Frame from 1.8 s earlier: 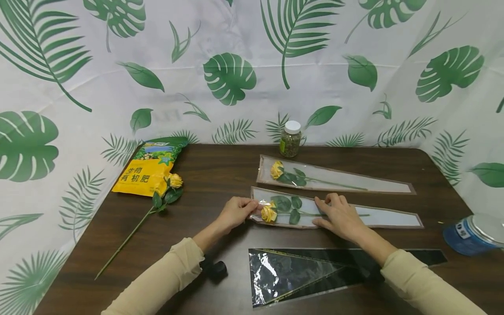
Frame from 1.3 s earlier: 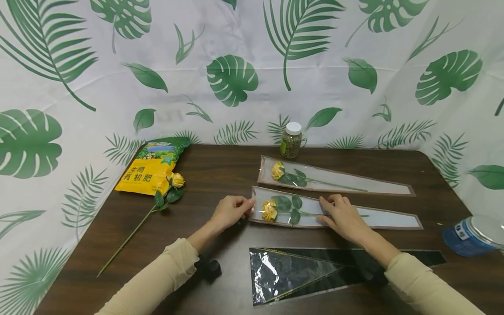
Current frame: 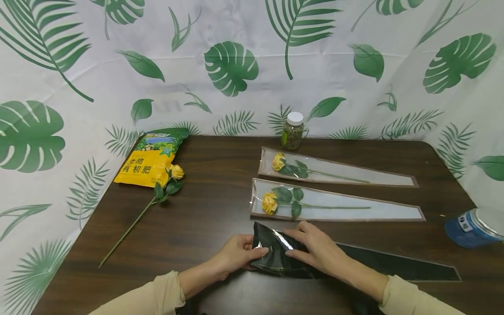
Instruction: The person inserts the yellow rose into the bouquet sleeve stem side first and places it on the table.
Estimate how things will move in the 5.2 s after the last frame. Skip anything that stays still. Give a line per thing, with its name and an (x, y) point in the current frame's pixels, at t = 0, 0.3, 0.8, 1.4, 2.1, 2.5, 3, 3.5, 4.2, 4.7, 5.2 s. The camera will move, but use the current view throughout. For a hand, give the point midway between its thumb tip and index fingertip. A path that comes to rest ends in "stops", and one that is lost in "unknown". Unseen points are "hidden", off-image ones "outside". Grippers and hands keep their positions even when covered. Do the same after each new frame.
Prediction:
yellow rose with green stem: (154, 199) (154, 199) (154, 199) (154, 199) (154, 199) (156, 201) (192, 183) (217, 162) (245, 196) (247, 195) (247, 204)
black bouquet sleeve: (339, 260) (341, 257) (339, 251) (343, 261) (340, 262) (342, 262) (342, 262) (340, 259) (335, 253) (337, 259) (334, 243)
left hand: (271, 249) (276, 245) (273, 236) (262, 237) (162, 198) (155, 205) (194, 186) (221, 168) (254, 207) (250, 197) (255, 208)
right hand: (285, 242) (274, 234) (277, 233) (288, 228) (286, 227) (287, 227) (287, 226) (283, 226) (278, 218) stops

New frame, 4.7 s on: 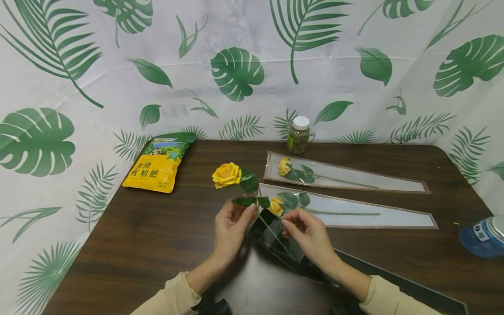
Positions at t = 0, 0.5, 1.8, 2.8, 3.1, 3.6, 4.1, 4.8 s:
yellow rose with green stem: (252, 200) (251, 210) (263, 216) (265, 214) (268, 216) (277, 223) (282, 225) (289, 243)
black bouquet sleeve: (344, 267) (340, 251) (342, 239) (342, 243) (342, 244) (345, 245) stops
left hand: (255, 202) (261, 213) (264, 215) (248, 204) (252, 208) (259, 217) (268, 221) (276, 242)

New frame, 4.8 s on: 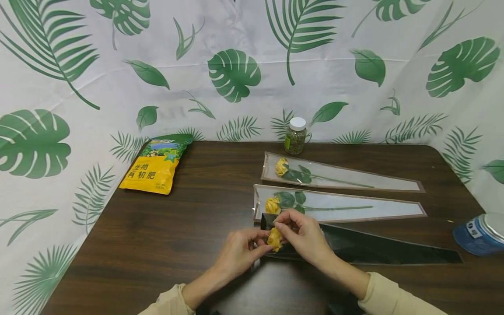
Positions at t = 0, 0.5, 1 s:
yellow rose with green stem: (287, 242) (297, 246) (299, 252)
left hand: (273, 241) (270, 245) (267, 253)
right hand: (280, 224) (318, 248) (325, 250)

